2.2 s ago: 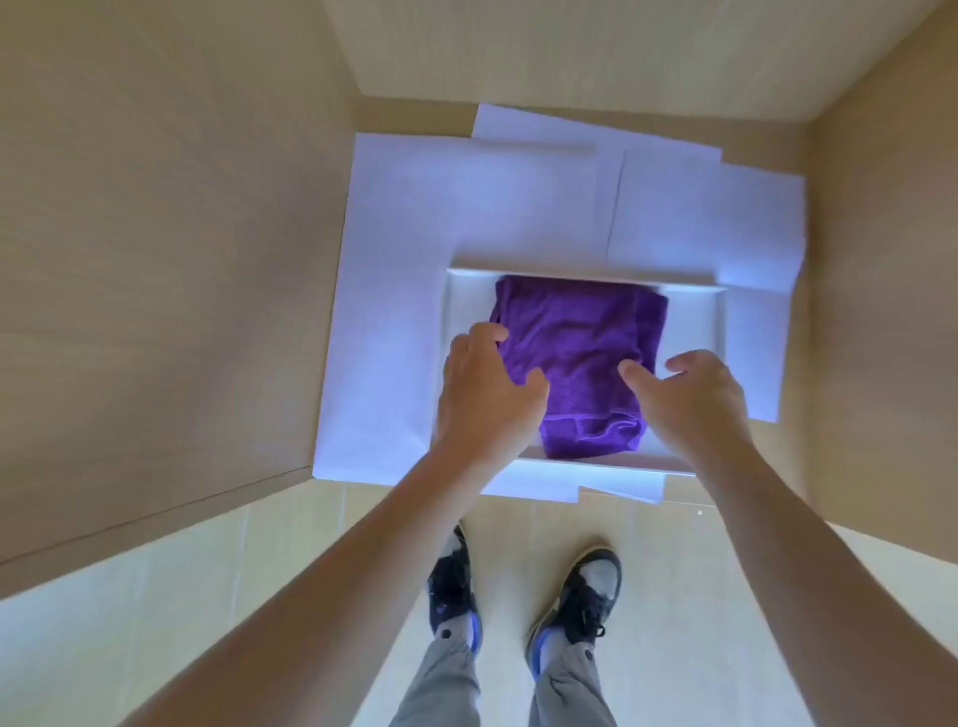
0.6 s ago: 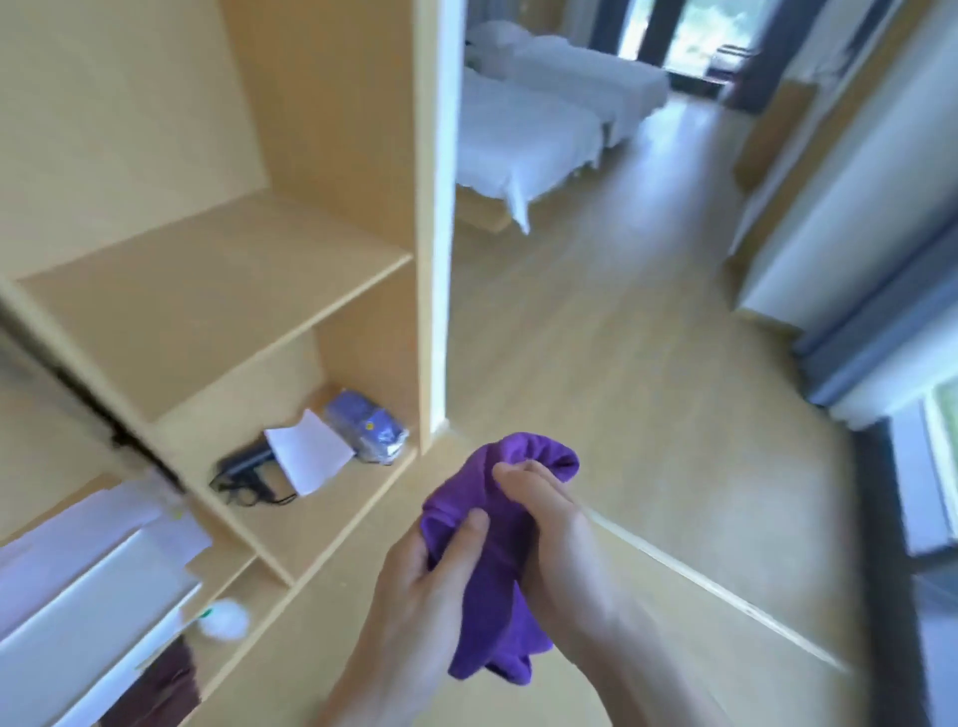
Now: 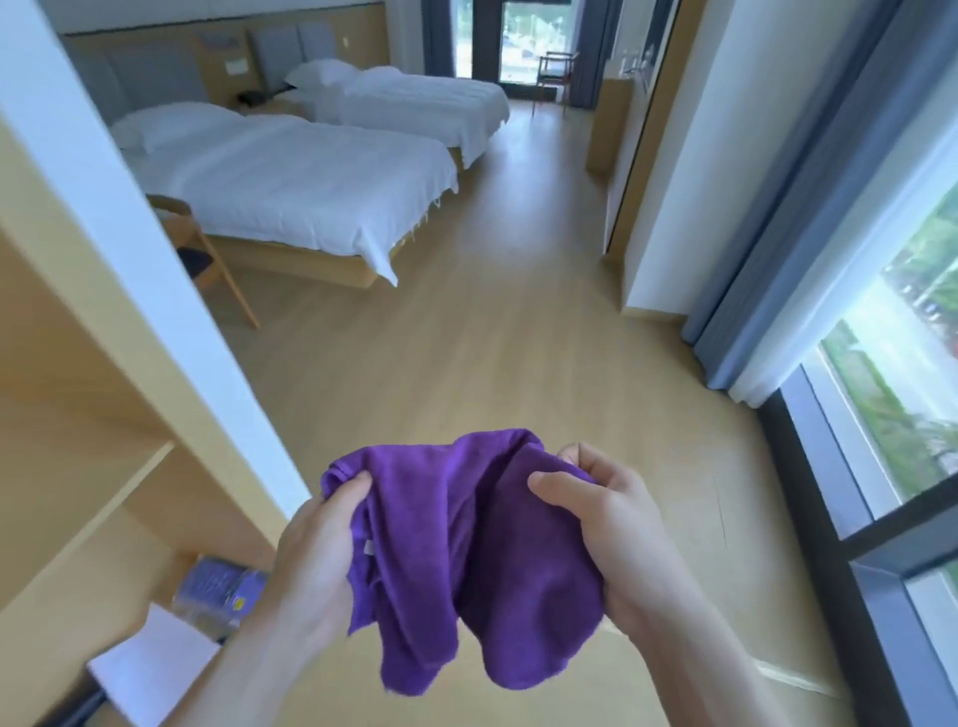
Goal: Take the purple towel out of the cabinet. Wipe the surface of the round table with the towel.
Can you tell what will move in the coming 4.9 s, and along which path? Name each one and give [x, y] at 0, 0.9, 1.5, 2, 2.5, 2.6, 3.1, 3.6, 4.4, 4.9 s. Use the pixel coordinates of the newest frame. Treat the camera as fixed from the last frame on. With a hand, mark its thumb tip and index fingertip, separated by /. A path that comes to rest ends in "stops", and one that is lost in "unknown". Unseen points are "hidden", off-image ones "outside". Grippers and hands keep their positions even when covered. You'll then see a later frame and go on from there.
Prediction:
purple towel: [467, 547] [452, 195] [345, 134] [249, 106] [166, 97] [161, 95] [171, 90] [142, 89] [26, 91] outside
left hand: [377, 475]/[400, 483] [464, 196]/[455, 175] [325, 92]/[331, 123] [236, 92]/[252, 94] [150, 85]/[163, 84] [135, 84]/[148, 82] [147, 76]/[144, 78] [119, 88]/[127, 91] [4, 91]/[8, 91] outside
right hand: [527, 487]/[557, 497] [451, 170]/[458, 170] [350, 116]/[343, 107] [240, 92]/[246, 88] [165, 83]/[165, 81] [164, 77]/[164, 76] [176, 67]/[175, 71] [136, 73]/[135, 75] [15, 74]/[14, 77] outside

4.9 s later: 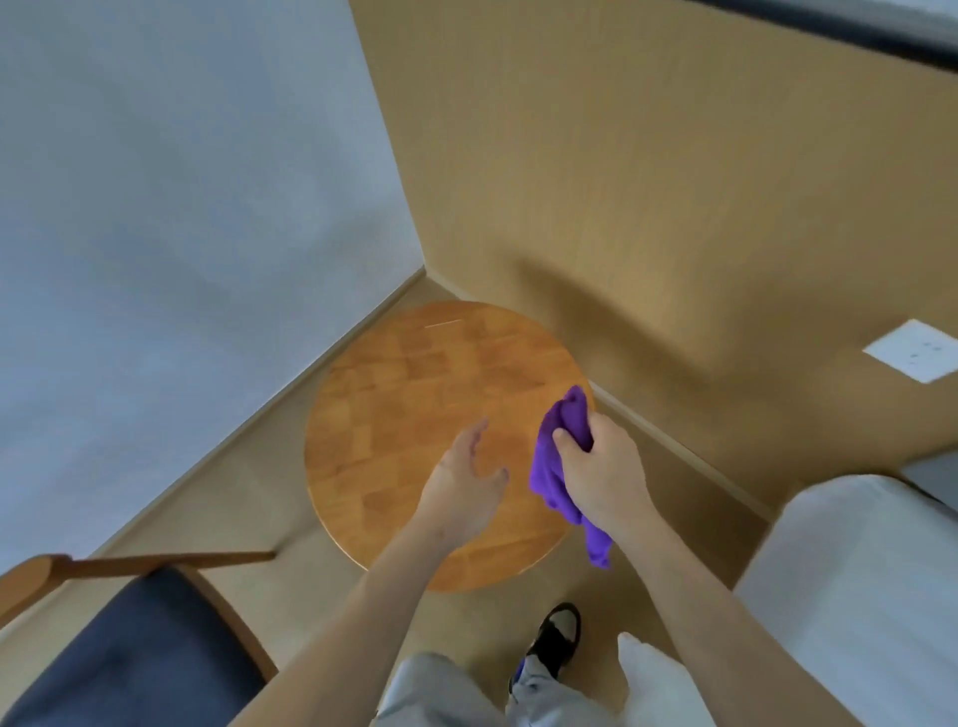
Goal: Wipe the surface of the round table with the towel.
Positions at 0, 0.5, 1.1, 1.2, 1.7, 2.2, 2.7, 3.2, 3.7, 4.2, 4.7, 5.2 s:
purple towel: [560, 462] [543, 452] [528, 420] [536, 435] [540, 428] [539, 436] [552, 415] [553, 402] [554, 420] [547, 443] [546, 440] [539, 388]
left hand: [506, 463]/[488, 413] [477, 516]/[453, 428] [473, 510]/[451, 425] [474, 508]/[450, 424] [474, 507]/[449, 423] [472, 494]/[451, 420] [478, 419]/[475, 386] [473, 418]/[472, 389] [467, 414]/[473, 387] stops
right hand: [564, 431]/[564, 446] [496, 492]/[497, 460] [473, 455]/[470, 416] [494, 487]/[481, 447] [487, 450]/[496, 414] [489, 434]/[494, 405] [535, 399]/[547, 369] [542, 396]/[540, 362] [542, 435]/[519, 402] [528, 462]/[513, 422] [507, 452]/[510, 414] [515, 380]/[528, 349]

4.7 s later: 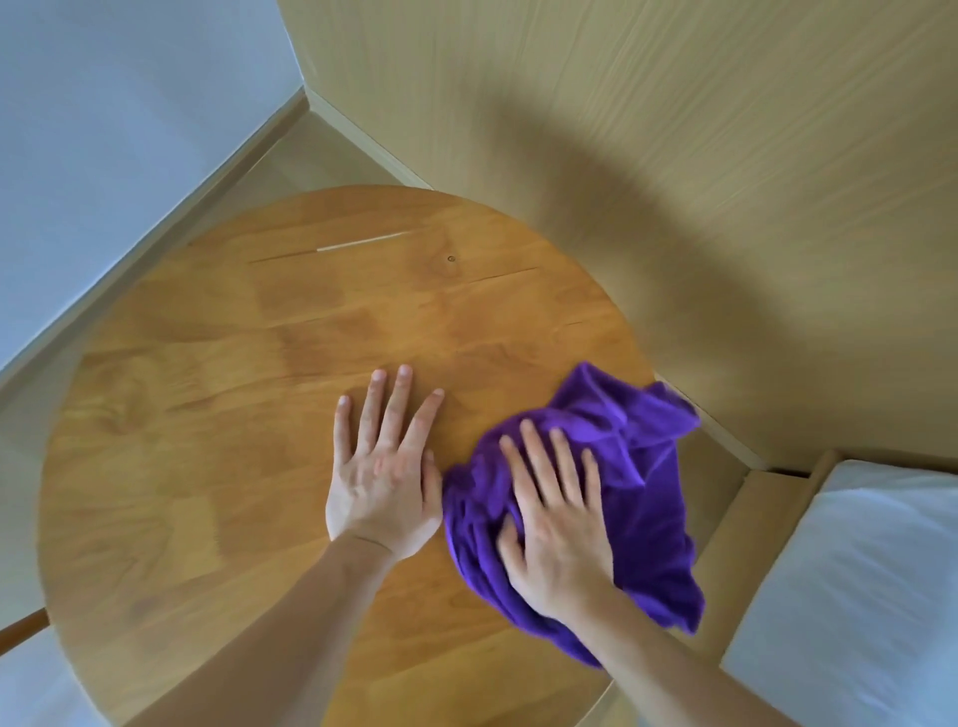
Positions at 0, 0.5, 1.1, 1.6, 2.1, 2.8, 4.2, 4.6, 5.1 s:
purple towel: [587, 502] [568, 392] [565, 399] [565, 421] [578, 457] [585, 438] [558, 388] [567, 372] [574, 421]
left hand: [425, 456]/[430, 391] [422, 457]/[430, 392] [423, 457]/[431, 391] [422, 457]/[432, 388] [423, 457]/[432, 389] [424, 453]/[427, 385] [423, 456]/[420, 386] [425, 454]/[425, 387] [417, 432]/[405, 372]
right hand: [508, 521]/[509, 441] [520, 373]/[542, 304] [503, 382]/[512, 308] [487, 377]/[527, 311] [524, 488]/[509, 407] [540, 453]/[512, 382] [459, 366]/[471, 298] [525, 337]/[533, 271] [505, 469]/[492, 396]

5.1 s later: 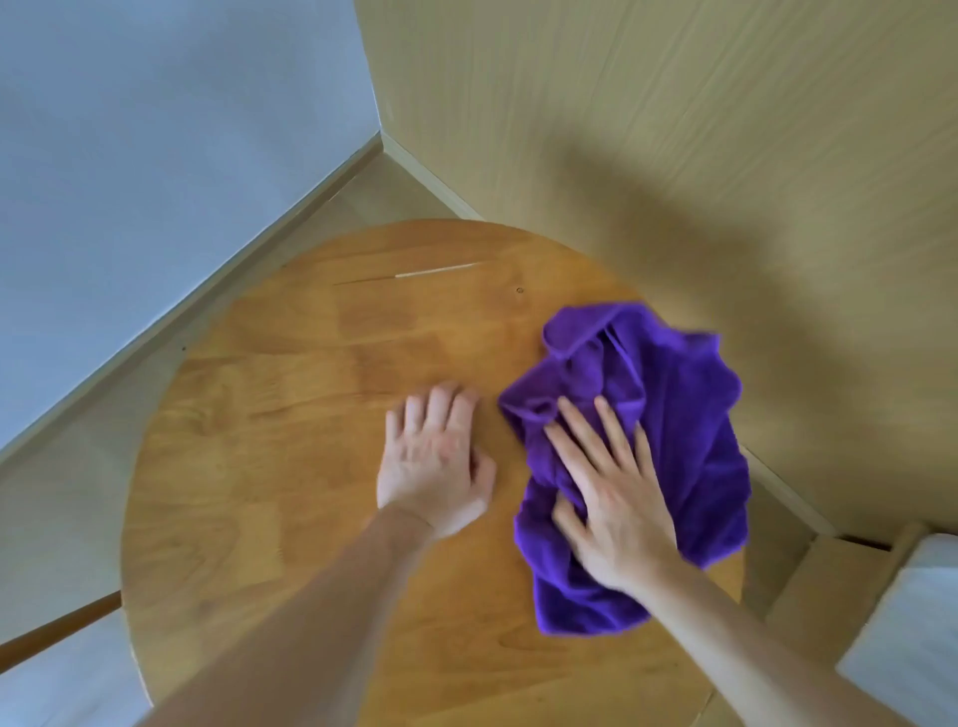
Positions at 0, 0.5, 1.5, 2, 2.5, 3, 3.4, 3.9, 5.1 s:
purple towel: [636, 457] [557, 344] [568, 351] [526, 321] [539, 335] [509, 320] [489, 317] [525, 322] [412, 324]
left hand: [476, 455]/[467, 395] [415, 383]/[399, 316] [407, 377]/[397, 312] [404, 376]/[383, 314] [401, 378]/[382, 315] [388, 378]/[369, 324] [372, 378]/[354, 323] [298, 450]/[275, 392] [261, 461]/[246, 411]
right hand: [561, 502]/[550, 426] [462, 291]/[478, 234] [519, 340]/[504, 278] [480, 353]/[440, 303] [495, 392]/[451, 340] [443, 354]/[405, 305] [378, 299]/[362, 238] [450, 309]/[440, 248] [354, 349]/[318, 303]

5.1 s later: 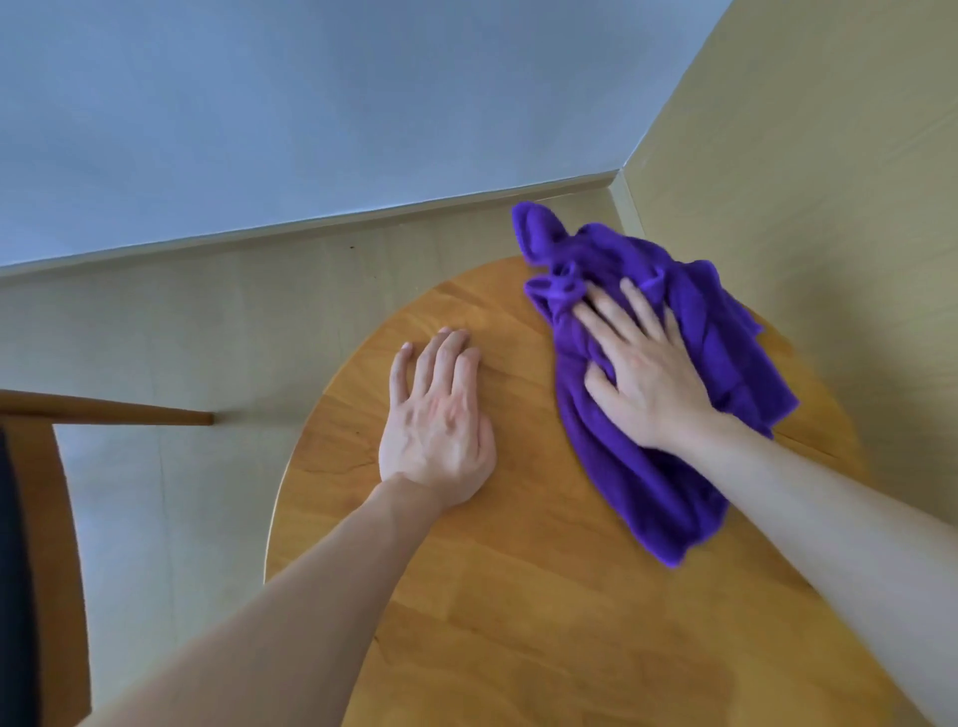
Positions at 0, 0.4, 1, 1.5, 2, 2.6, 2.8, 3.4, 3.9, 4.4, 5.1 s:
purple towel: [659, 375] [607, 389] [537, 413] [501, 396] [502, 401] [479, 427] [487, 422] [469, 438] [443, 484] [406, 566] [421, 666]
left hand: [471, 412]/[471, 358] [468, 417]/[472, 377] [370, 453]/[359, 394] [355, 454]/[337, 381] [358, 455]/[344, 381] [339, 459]/[330, 389] [342, 488]/[318, 421] [324, 534]/[289, 465] [308, 612]/[265, 547] [282, 690]/[255, 631] outside/[283, 688]
right hand: [591, 364]/[576, 303] [523, 398]/[496, 331] [442, 478]/[403, 408] [377, 405]/[372, 328] [394, 433]/[405, 353] [363, 452]/[361, 369] [379, 404]/[386, 328] [349, 458]/[355, 374] [323, 533]/[317, 445] [292, 643]/[262, 549] outside/[298, 686]

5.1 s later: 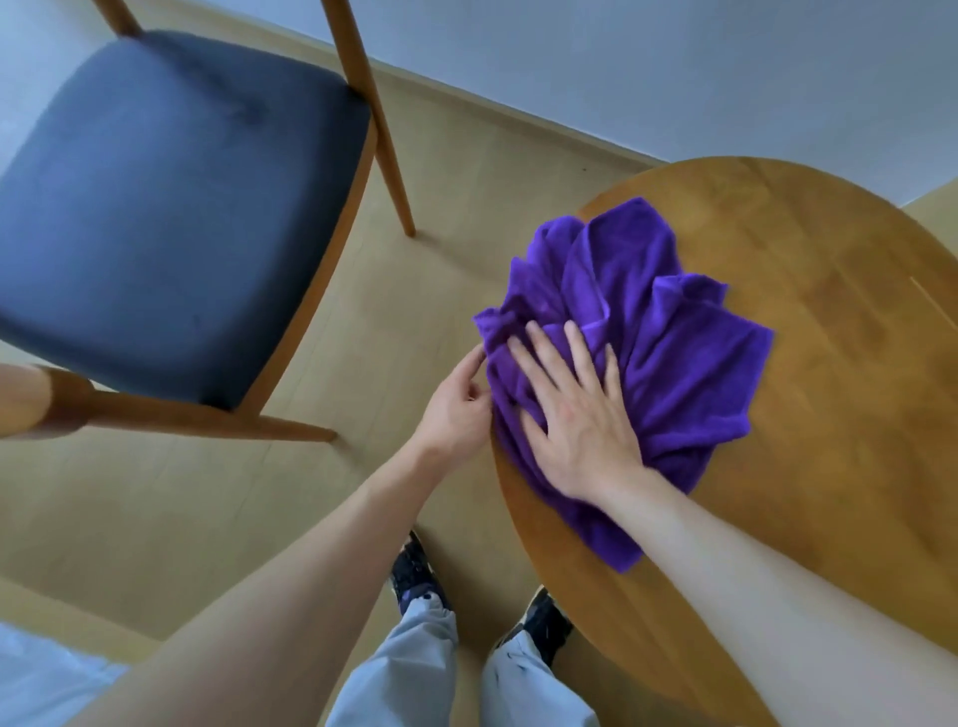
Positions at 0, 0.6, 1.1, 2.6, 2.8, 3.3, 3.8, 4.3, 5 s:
purple towel: [617, 372] [630, 316] [626, 381] [612, 355] [604, 399] [607, 344] [604, 388] [600, 433] [604, 463]
left hand: [505, 382]/[511, 335] [494, 374]/[491, 343] [498, 375]/[497, 349] [495, 385]/[494, 349] [492, 399]/[505, 371] [495, 393]/[497, 359] [491, 396]/[493, 359] [490, 399]/[487, 368] [494, 400]/[492, 373]
right hand: [521, 408]/[519, 340] [533, 310]/[545, 246] [537, 380]/[534, 314] [525, 320]/[547, 269] [521, 423]/[532, 360] [522, 319]/[544, 268] [528, 356]/[541, 302] [525, 461]/[532, 395] [523, 510]/[534, 436]

